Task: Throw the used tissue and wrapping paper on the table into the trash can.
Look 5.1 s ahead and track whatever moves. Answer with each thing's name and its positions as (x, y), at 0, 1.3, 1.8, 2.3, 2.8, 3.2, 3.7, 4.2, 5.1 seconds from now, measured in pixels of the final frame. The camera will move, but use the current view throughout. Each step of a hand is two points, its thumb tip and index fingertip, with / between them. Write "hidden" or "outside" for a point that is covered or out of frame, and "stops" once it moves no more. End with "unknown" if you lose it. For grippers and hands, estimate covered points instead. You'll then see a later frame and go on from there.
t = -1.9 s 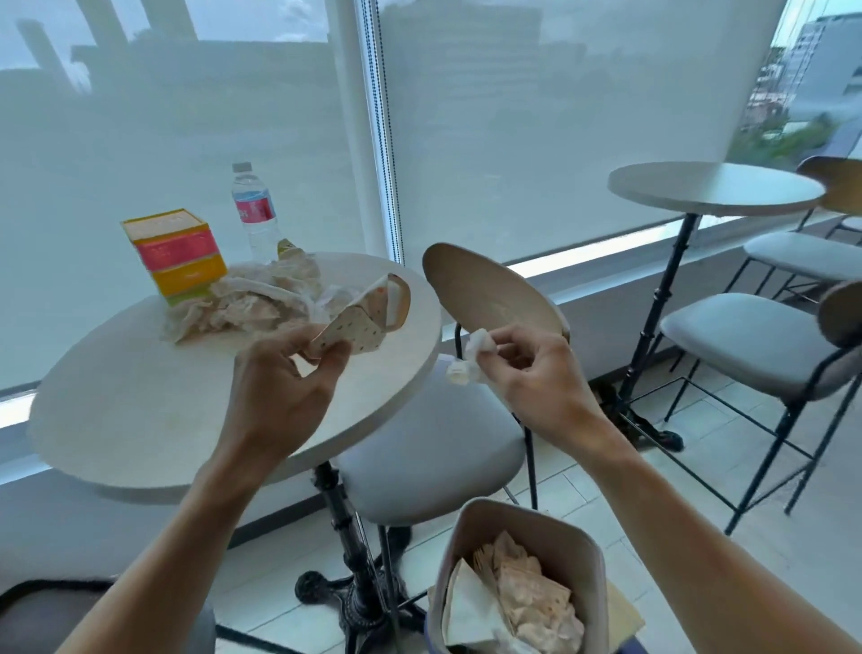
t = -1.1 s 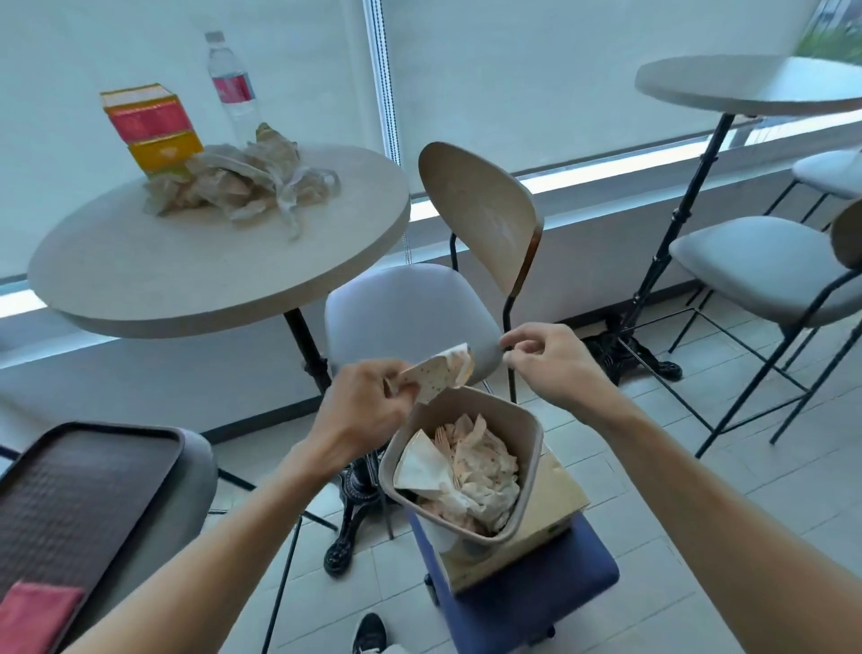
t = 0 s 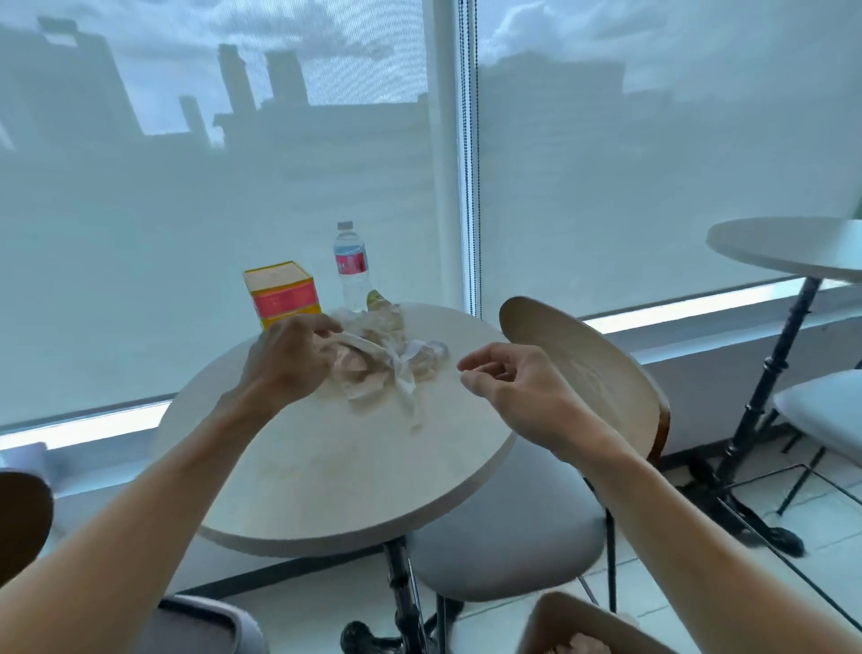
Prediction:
long stained white tissue: hidden (294, 324) (319, 339) (435, 399) (523, 521) (558, 626) outside stops
crumpled tissue ball: hidden (326, 345) (362, 325) (569, 456) outside hidden hidden hidden hidden
left hand: (333, 346)/(341, 329) (255, 311)/(256, 295) (290, 331)/(288, 315) (445, 417)/(452, 394) (579, 576)/(584, 556) outside/(596, 633) (498, 518)/(508, 492) (312, 369)/(315, 357) (268, 337)/(271, 330)
right hand: (463, 369)/(456, 370) (337, 330)/(331, 328) (381, 301)/(377, 304) (593, 432)/(581, 433) (657, 628)/(634, 592) (679, 577)/(657, 562) (570, 461)/(554, 452) (429, 362)/(419, 361) (355, 356)/(344, 350)

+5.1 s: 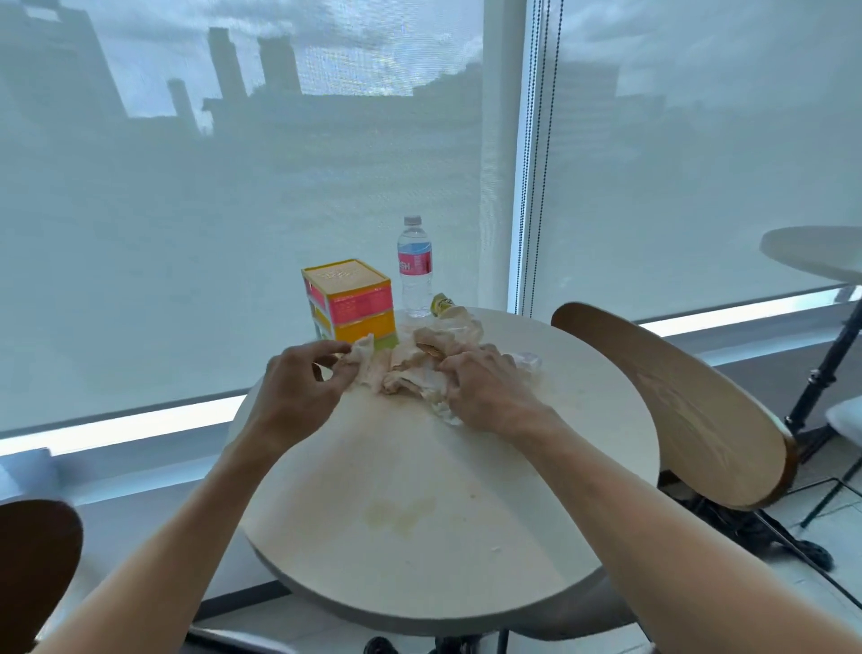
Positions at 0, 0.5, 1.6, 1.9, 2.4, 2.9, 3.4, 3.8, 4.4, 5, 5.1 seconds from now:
small crumpled white tissue: (361, 356) (433, 373) outside outside outside hidden hidden hidden hidden hidden hidden
small square printed wrapper: (451, 359) (504, 329) outside outside hidden hidden hidden hidden hidden hidden hidden
large crumpled white tissue: hidden (452, 392) (452, 392) (452, 392) (452, 392) (448, 391) (444, 390) (423, 359) (398, 356) (459, 371) (476, 380)
long crumpled white tissue: hidden hidden hidden hidden (516, 411) (516, 411) (516, 411) (474, 395) (452, 344) (561, 318) (609, 321)
left hand: (359, 354)/(357, 345) (416, 379)/(416, 362) (810, 631)/(799, 598) outside outside/(771, 616) (545, 422)/(539, 404) (404, 390)/(421, 365) (398, 360)/(406, 354) (389, 362)/(399, 357) (458, 387)/(467, 388) (480, 397)/(495, 397)
right hand: (453, 377)/(433, 368) (514, 329)/(500, 331) outside (843, 650)/(802, 641) (774, 576)/(743, 561) (633, 415)/(612, 414) (522, 381)/(503, 381) (469, 402)/(468, 379) (452, 357)/(452, 364) (579, 276)/(585, 278) (626, 276)/(632, 277)

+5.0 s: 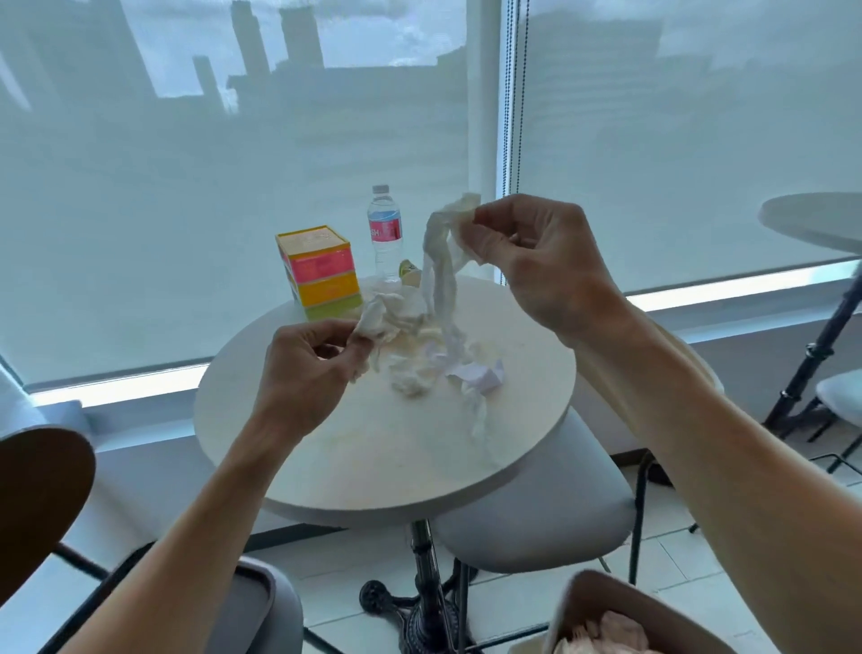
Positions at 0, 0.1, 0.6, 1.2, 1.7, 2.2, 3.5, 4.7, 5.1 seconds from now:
large crumpled white tissue: (384, 318) (397, 326) (435, 373) (363, 357) (366, 346) (372, 353) (724, 531) outside hidden
long crumpled white tissue: (440, 263) (477, 264) (541, 354) (491, 403) (491, 403) (491, 403) (491, 403) (491, 403) (472, 410)
twisted white tissue: hidden hidden hidden (446, 354) (453, 365) (451, 297) (647, 566) outside outside
left hand: (376, 330)/(381, 330) (390, 337)/(398, 336) (424, 379)/(433, 375) (363, 365)/(365, 368) (365, 356)/(372, 359) (375, 362)/(376, 363) (657, 514)/(664, 517) (497, 406)/(498, 398) (420, 384)/(418, 354)
right hand: (458, 226)/(460, 227) (495, 225)/(495, 225) (549, 334)/(559, 320) (480, 332)/(457, 319) (439, 361)/(441, 353) (469, 271)/(469, 270) (706, 542)/(696, 537) (542, 402)/(535, 380) (507, 395)/(499, 401)

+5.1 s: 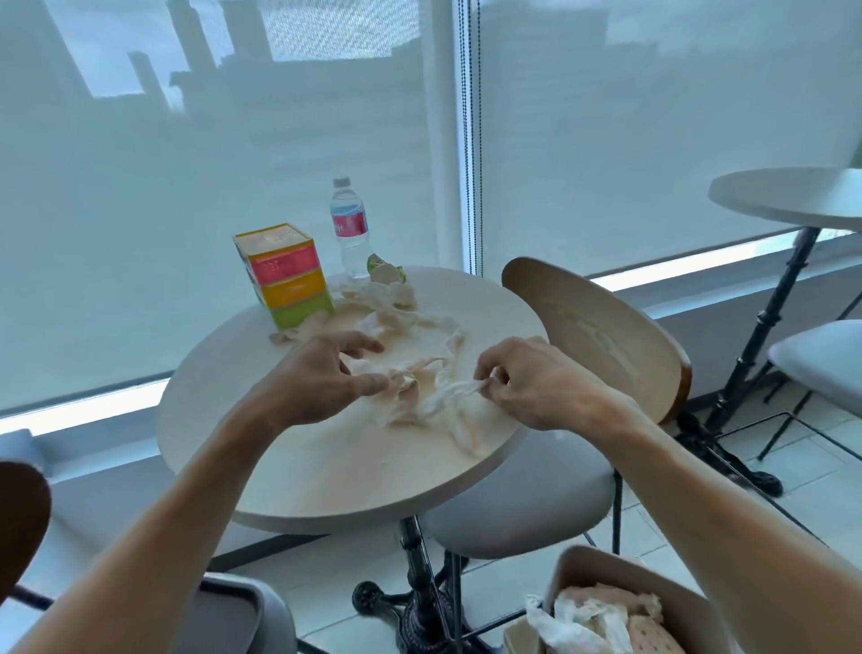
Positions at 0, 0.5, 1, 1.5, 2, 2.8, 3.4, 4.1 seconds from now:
long crumpled white tissue: (444, 398) (439, 316) (525, 361) (629, 496) outside outside hidden hidden
small white tissue scrap: hidden (390, 373) (363, 329) (424, 356) (572, 518) (617, 590) stops
left hand: (391, 377)/(387, 347) (389, 382)/(394, 365) (364, 339)/(369, 329) (460, 363)/(458, 341) (636, 558)/(638, 536) (593, 522)/(602, 505) (424, 392)/(425, 360) (420, 375)/(414, 374)
right hand: (478, 380)/(471, 386) (468, 290)/(455, 277) (535, 327)/(529, 313) (610, 450)/(597, 443) (642, 574)/(617, 558) (621, 440)/(606, 442) (483, 396)/(483, 331) (498, 356)/(499, 356)

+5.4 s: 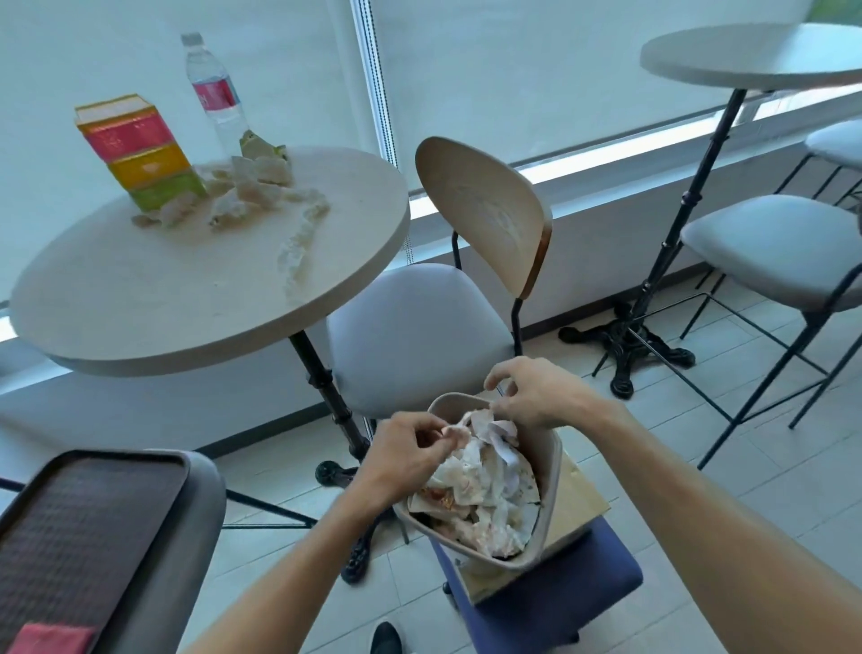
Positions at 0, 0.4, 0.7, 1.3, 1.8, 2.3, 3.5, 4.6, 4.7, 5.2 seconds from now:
long twisted tissue strip: (299, 243) (299, 243) (296, 241) (292, 237) (262, 231) (350, 241) (470, 443) (472, 435) stops
left hand: (462, 434)/(459, 434) (446, 372)/(442, 352) (327, 235)/(330, 219) (311, 191)/(292, 192) (299, 152)/(301, 143) (334, 199)/(332, 183) (352, 237)/(355, 241) (411, 324)/(409, 314) (379, 301)/(380, 290) (183, 194)/(182, 188)
right hand: (489, 402)/(482, 383) (462, 368)/(451, 348) (412, 328)/(399, 307) (335, 275)/(327, 262) (259, 210)/(312, 105) (382, 214)/(378, 194) (454, 415)/(438, 404) (471, 434)/(460, 397) (474, 428)/(464, 374) (346, 262)/(342, 233)

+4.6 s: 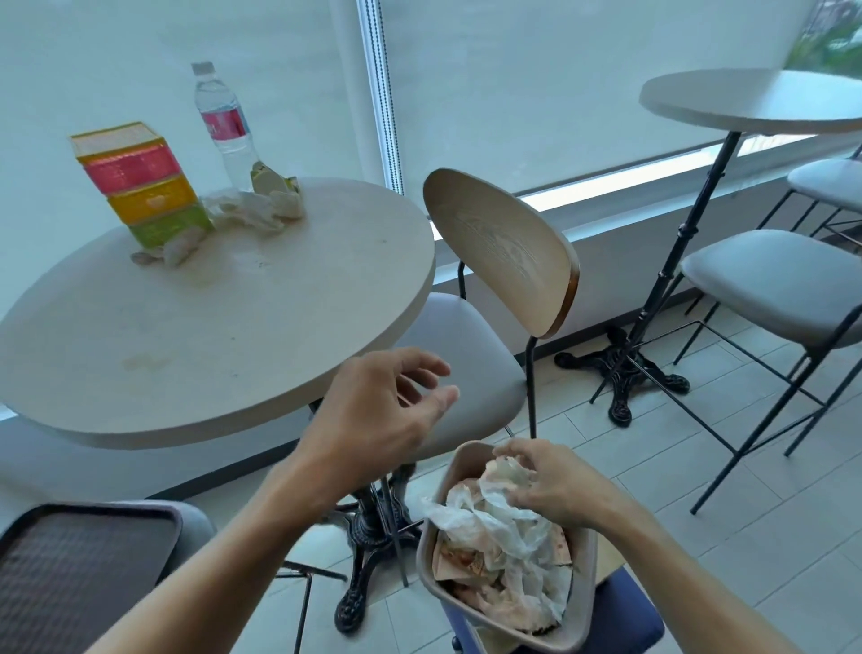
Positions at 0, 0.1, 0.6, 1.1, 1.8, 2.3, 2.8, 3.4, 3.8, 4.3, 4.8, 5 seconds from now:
small beige twisted tissue: (174, 247) (174, 247) (175, 237) (177, 228) (149, 223) (124, 233) (164, 257) (360, 288) (453, 394) (487, 515) hidden hidden
crumpled white napkin: (256, 209) (256, 209) (256, 209) (256, 209) (244, 211) (226, 208) (215, 169) (494, 373) (512, 498) stops
left hand: (457, 389)/(454, 377) (426, 366)/(425, 353) (194, 235)/(191, 228) (181, 231)/(182, 239) (135, 224)/(140, 230) (112, 221)/(120, 252) (155, 258)/(155, 272) (363, 304)/(358, 302) (460, 409)/(453, 414) (506, 509)/(497, 500) (422, 336)/(414, 324) (316, 260)/(310, 257)
right hand: (505, 495)/(489, 452) (509, 489)/(493, 426) (385, 320)/(379, 286) (253, 243)/(246, 231) (242, 214)/(252, 223) (228, 208)/(224, 218) (207, 94)/(202, 104) (502, 331)/(490, 341) (542, 520)/(524, 501) (554, 477)/(528, 460) (462, 307)/(444, 307) (404, 248)/(386, 254)

